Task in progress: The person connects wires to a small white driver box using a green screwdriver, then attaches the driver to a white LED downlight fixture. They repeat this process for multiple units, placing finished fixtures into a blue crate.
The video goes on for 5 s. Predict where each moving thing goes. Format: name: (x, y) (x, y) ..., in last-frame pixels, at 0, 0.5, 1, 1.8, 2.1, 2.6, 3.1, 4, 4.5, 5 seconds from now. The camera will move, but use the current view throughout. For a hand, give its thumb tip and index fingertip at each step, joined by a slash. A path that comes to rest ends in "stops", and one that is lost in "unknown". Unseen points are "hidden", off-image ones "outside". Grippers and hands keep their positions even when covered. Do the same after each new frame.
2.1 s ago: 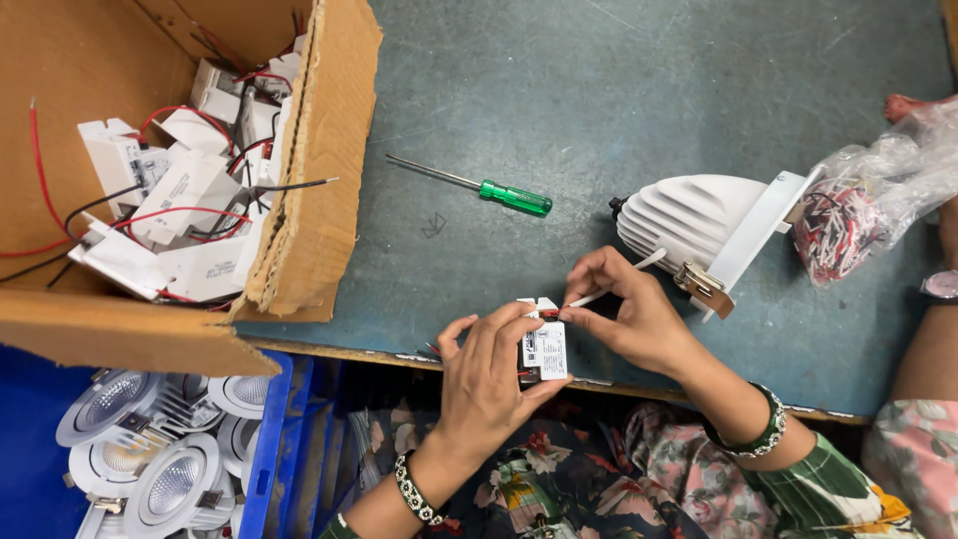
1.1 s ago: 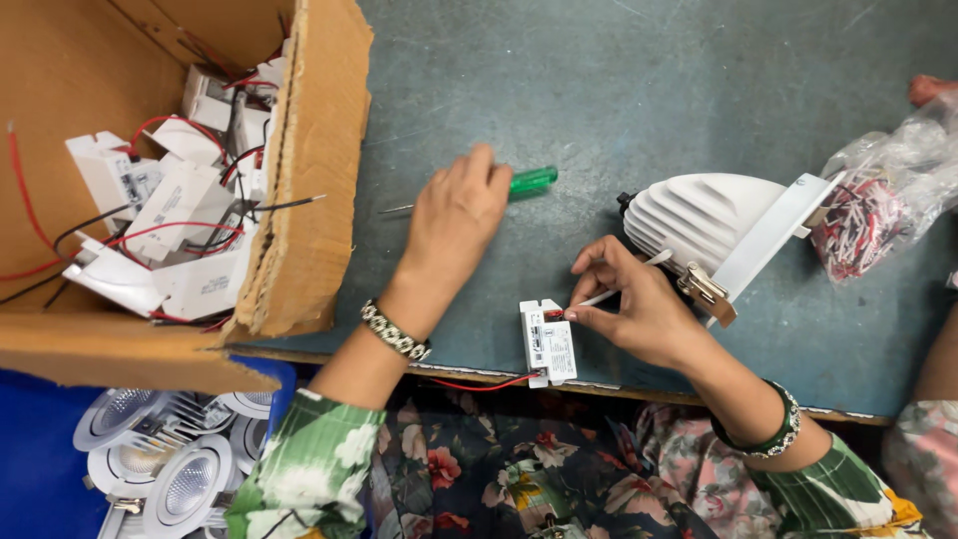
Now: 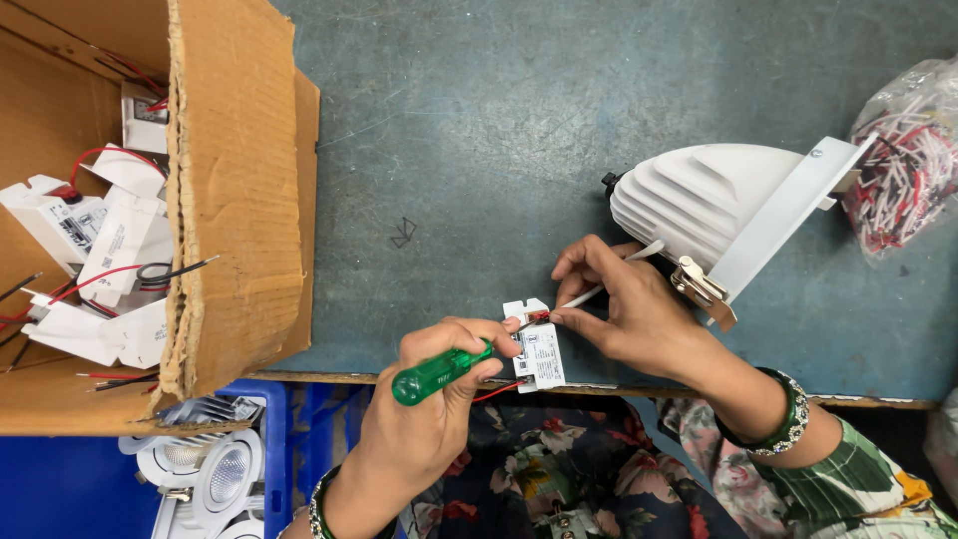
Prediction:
green screwdriver: (449, 367) (461, 374) (481, 433) (481, 436) (482, 435) (504, 438) (515, 439) (487, 424) (480, 418) (479, 416)
white LED downlight: (726, 214) (726, 214) (726, 214) (726, 214) (726, 214) (726, 214) (726, 214) (718, 231) stops
left hand: (489, 363)/(475, 334) (505, 371)/(486, 338) (505, 420)/(510, 397) (497, 444)/(508, 401) (507, 436)/(510, 397) (516, 424)/(520, 396) (512, 407)/(533, 391) (483, 417)/(512, 399) (483, 413)/(507, 396) (480, 409)/(508, 389)
right hand: (555, 317)/(562, 276) (553, 318)/(561, 277) (556, 317)/(563, 276) (555, 319)/(562, 278) (555, 319)/(562, 278) (557, 319)/(563, 278) (555, 320)/(556, 281) (540, 326)/(535, 295) (588, 341)/(568, 325) (568, 339)/(565, 327)

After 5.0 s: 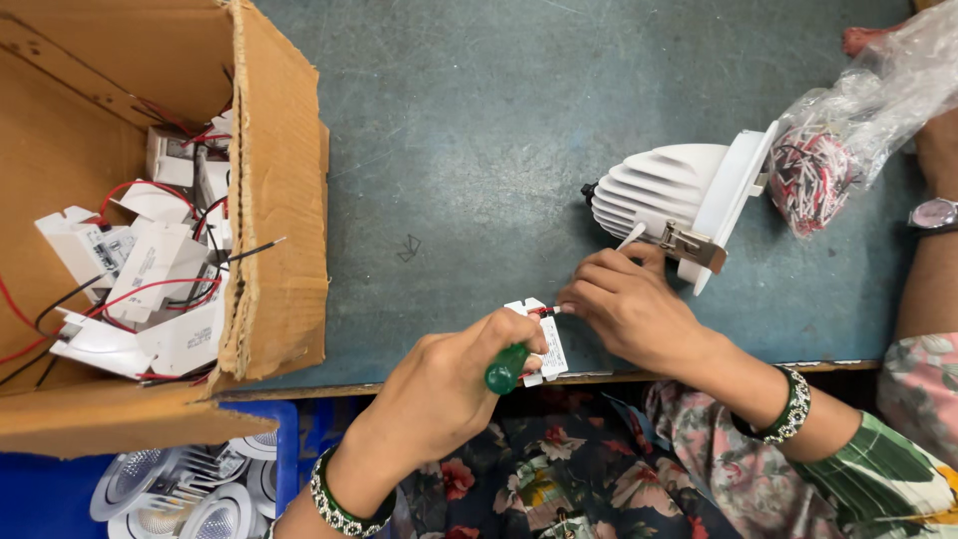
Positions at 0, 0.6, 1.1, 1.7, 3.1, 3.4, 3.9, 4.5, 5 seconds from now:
green screwdriver: (507, 364) (515, 374) (515, 368) (520, 389) (524, 399) (491, 415) (502, 410) (507, 414) (541, 401)
white LED downlight: (689, 201) (688, 194) (679, 180) (683, 187) (694, 197) stops
left hand: (506, 363)/(532, 332) (510, 368)/(531, 334) (521, 359)/(526, 328) (522, 367)/(534, 340) (516, 373)/(534, 353) (516, 400)/(514, 367) (521, 391)/(521, 364) (522, 388)/(527, 368) (530, 380)/(551, 369)

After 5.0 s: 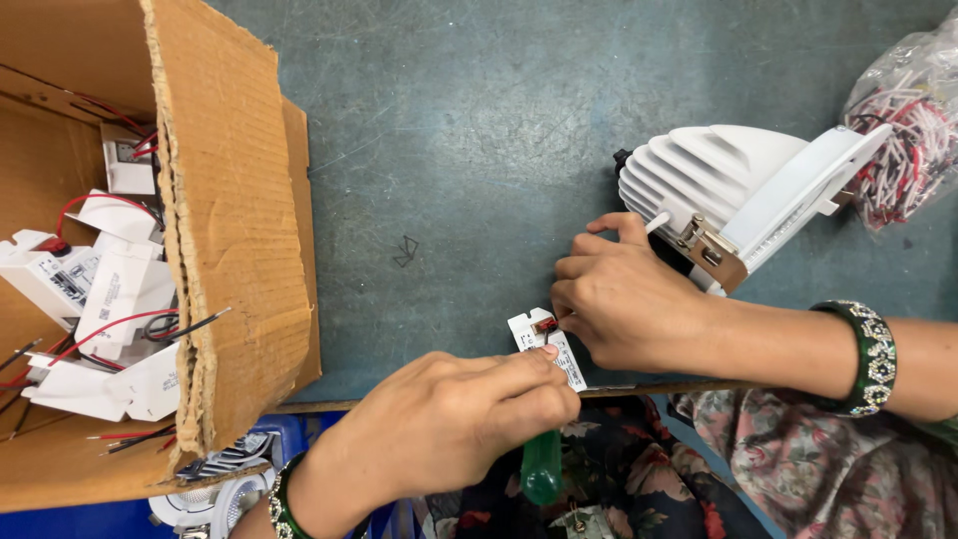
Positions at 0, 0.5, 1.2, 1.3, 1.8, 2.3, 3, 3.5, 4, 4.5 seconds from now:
green screwdriver: (542, 455) (541, 459) (421, 398) (461, 330) (420, 207) stops
small white driver box: (548, 349) (548, 349) (548, 349) (548, 349) (548, 349) (522, 345) (540, 382) (540, 375) (576, 404) (576, 404)
white LED downlight: (737, 198) (736, 199) (727, 202) (724, 191) (724, 191) (724, 191) (724, 191) (724, 191) (724, 191) (739, 217)
left hand: (530, 422)/(555, 414) (530, 414)/(558, 412) (447, 362)/(446, 352) (439, 323)/(456, 314) (519, 353)/(478, 264) (517, 341)/(492, 274) (527, 385)/(543, 345) (532, 387)/(537, 343) (696, 308)/(660, 207) (738, 210)/(728, 136)
right hand: (569, 329)/(567, 320) (567, 328)/(569, 317) (557, 322)/(555, 310) (555, 327)/(545, 307) (614, 355)/(620, 346) (556, 328)/(549, 296) (558, 318)/(560, 307) (554, 321)/(557, 307) (650, 348)/(645, 348) (671, 335)/(661, 342)

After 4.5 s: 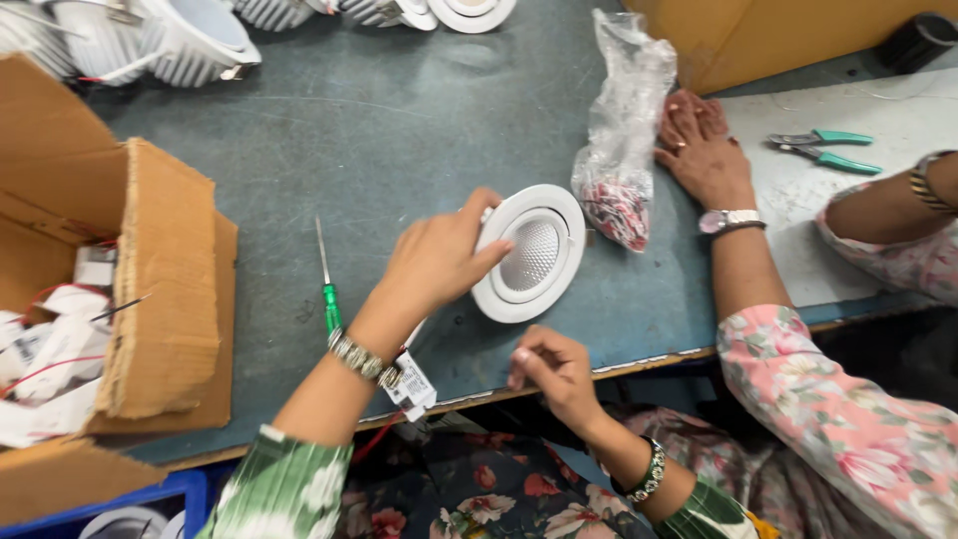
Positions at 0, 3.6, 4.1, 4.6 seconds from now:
right hand: (523, 353)/(521, 362) (454, 390)/(463, 380) (471, 379)/(477, 381) (457, 388)/(463, 388)

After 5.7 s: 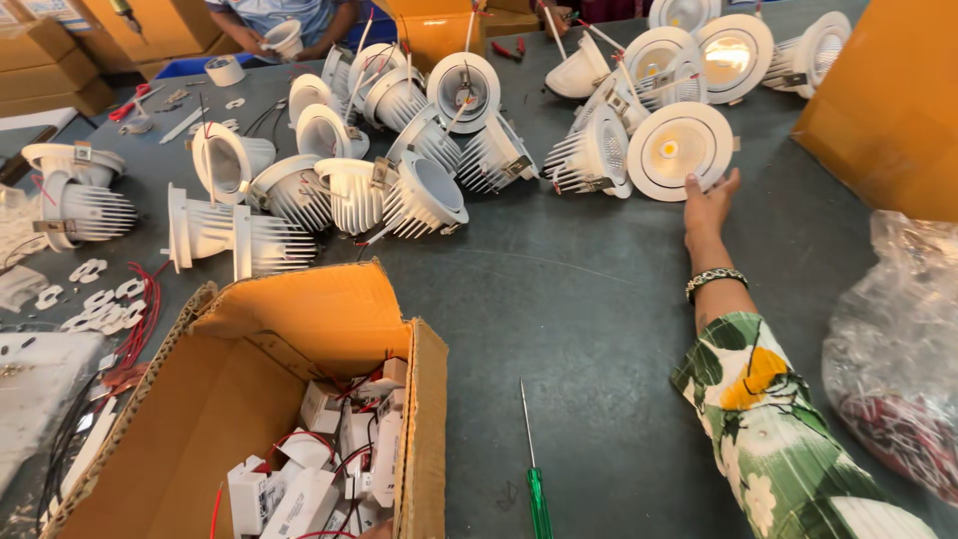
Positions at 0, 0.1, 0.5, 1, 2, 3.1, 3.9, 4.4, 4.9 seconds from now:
white LED downlight with yellow centre: (680, 151) (678, 154) (685, 181) (670, 413) (648, 479) (713, 477) (694, 475) (713, 504) (713, 504)
left hand: (419, 517)/(404, 500) (420, 525)/(405, 505) (406, 512)/(370, 500) outside outside/(330, 531) outside outside outside outside
right hand: (686, 167)/(738, 155) (683, 169)/(734, 157) (685, 207)/(717, 192) (718, 396)/(712, 360) (658, 508)/(652, 491) (647, 532)/(644, 523) outside outside outside

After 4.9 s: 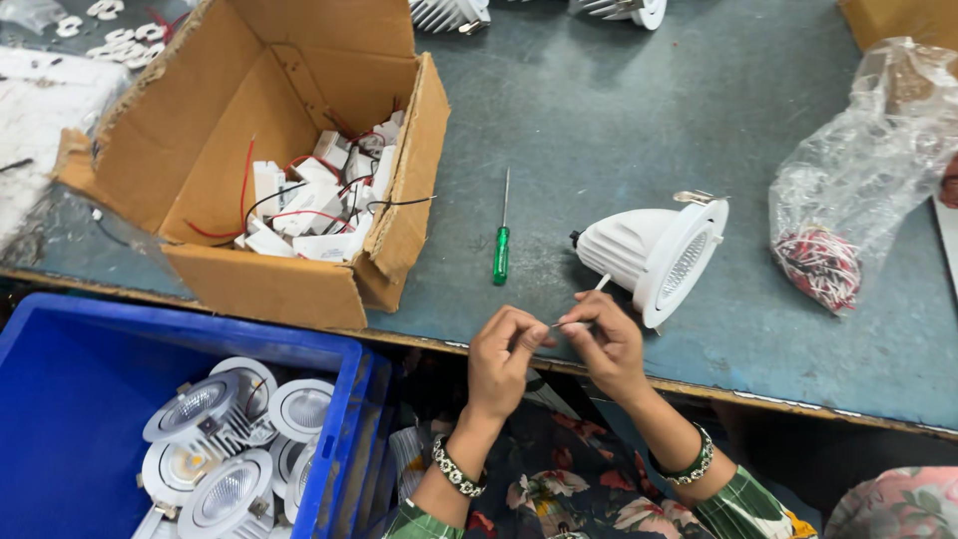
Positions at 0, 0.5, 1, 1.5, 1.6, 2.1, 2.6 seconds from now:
left hand: (539, 323)/(538, 330) (551, 336)/(548, 324) (543, 343)/(539, 351) (523, 369)/(508, 356) (536, 366)/(519, 352) (533, 360)/(544, 370) (543, 378)/(531, 363)
right hand: (565, 328)/(566, 321) (569, 331)/(569, 325) (556, 348)/(560, 339) (554, 353)/(556, 346) (554, 354)/(557, 346) (548, 361)/(555, 355) (554, 361)/(559, 357)

